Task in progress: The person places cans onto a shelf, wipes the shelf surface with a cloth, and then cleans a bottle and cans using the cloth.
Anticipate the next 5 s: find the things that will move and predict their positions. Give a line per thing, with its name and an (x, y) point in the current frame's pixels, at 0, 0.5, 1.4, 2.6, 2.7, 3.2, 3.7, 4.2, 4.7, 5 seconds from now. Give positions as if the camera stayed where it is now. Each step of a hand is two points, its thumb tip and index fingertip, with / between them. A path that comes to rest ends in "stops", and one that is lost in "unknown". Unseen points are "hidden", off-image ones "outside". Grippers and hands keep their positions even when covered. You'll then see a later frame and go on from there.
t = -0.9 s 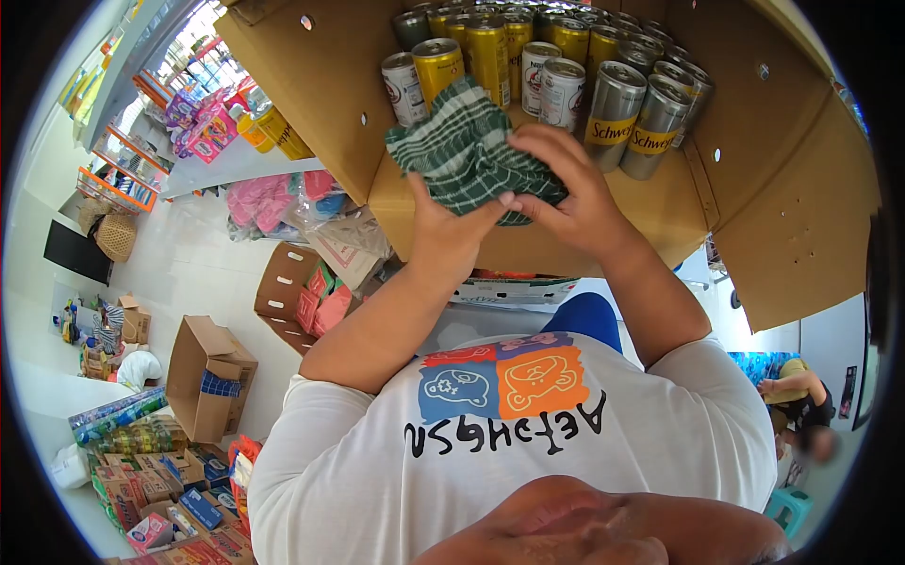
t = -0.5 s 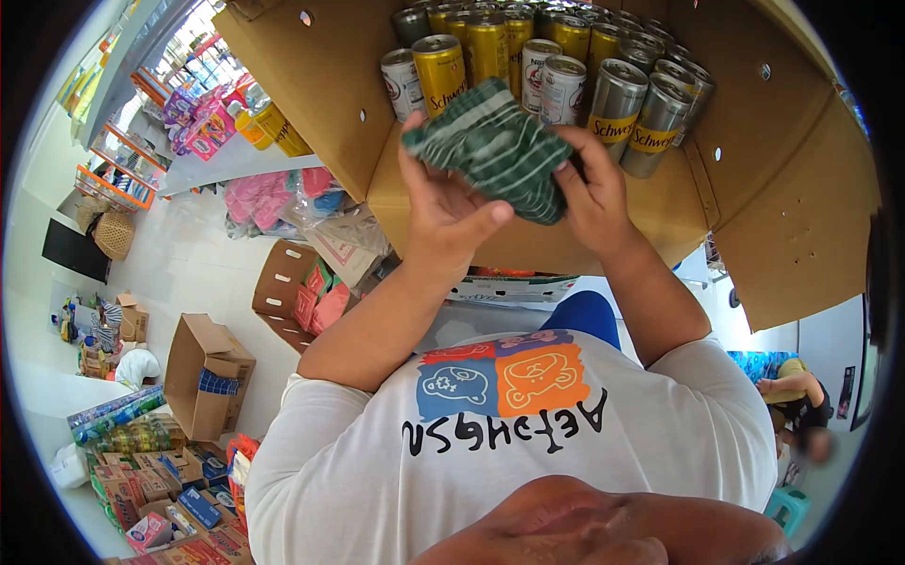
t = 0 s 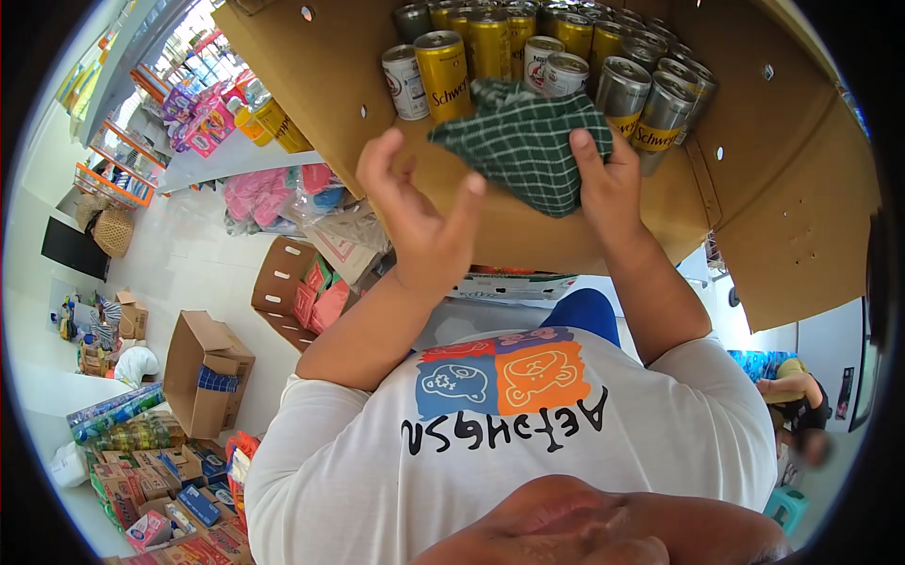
green checkered cloth: (529, 145) (536, 194) (535, 160) (427, 288) (423, 294) (440, 322) (455, 309) (454, 310) (456, 319) (454, 318)
yellow Schweppes can: (444, 75) (444, 75) (444, 75) (346, 296) (344, 307) (371, 330) (393, 332) (383, 329) (390, 333) (389, 335)
left hand: (476, 173)/(413, 133) (549, 228)/(509, 135) (499, 139)/(469, 80) (388, 288)/(363, 252) (381, 298)/(362, 261) (395, 332)/(391, 287) (410, 333)/(411, 292) (405, 328)/(394, 283) (409, 332)/(404, 288) (410, 333)/(401, 287)
right hand: (557, 140)/(553, 138) (541, 222)/(536, 144) (535, 190)/(533, 126) (437, 310)/(406, 271) (435, 313)/(402, 276) (463, 320)/(415, 307) (468, 318)/(432, 300) (450, 321)/(434, 289) (470, 325)/(436, 311) (457, 323)/(433, 300)

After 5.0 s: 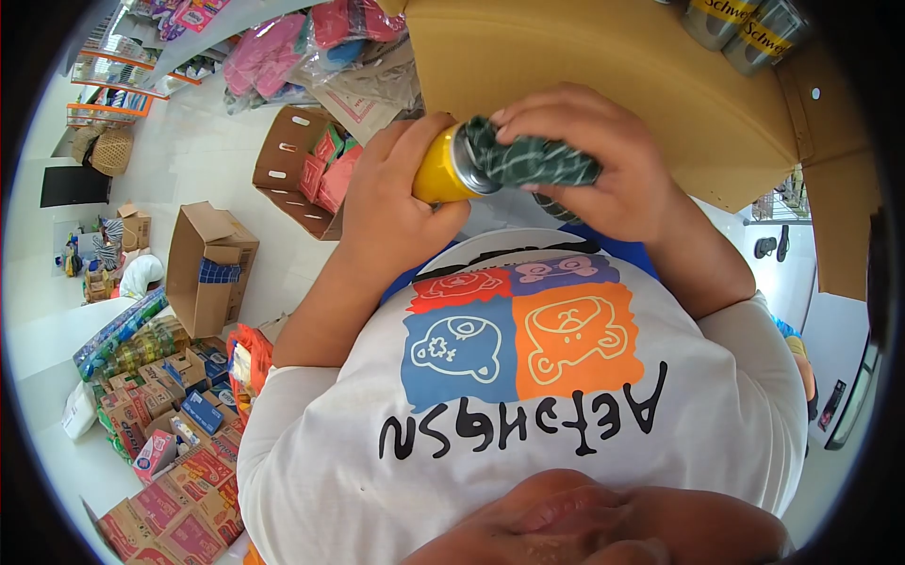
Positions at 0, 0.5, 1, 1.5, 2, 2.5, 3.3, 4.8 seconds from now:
green checkered cloth: (534, 161) (528, 180) (586, 131) (556, 160) (544, 163) (543, 179) (558, 187) (483, 209)
yellow Schweppes can: (444, 167) (452, 174) (456, 157) (455, 159) (457, 157) (457, 165) (468, 172) (461, 142)
left hand: (453, 187)/(450, 120) (462, 189)/(462, 129) (465, 183)/(456, 117) (451, 184)/(458, 119) (451, 184)/(456, 118) (457, 186)/(467, 123) (469, 192)/(480, 136) (404, 116)/(470, 116)
right hand: (534, 172)/(510, 127) (533, 197)/(503, 157) (568, 170)/(545, 100) (538, 193)/(519, 133) (541, 186)/(514, 126) (547, 197)/(501, 147) (583, 197)/(534, 172) (492, 234)/(457, 205)

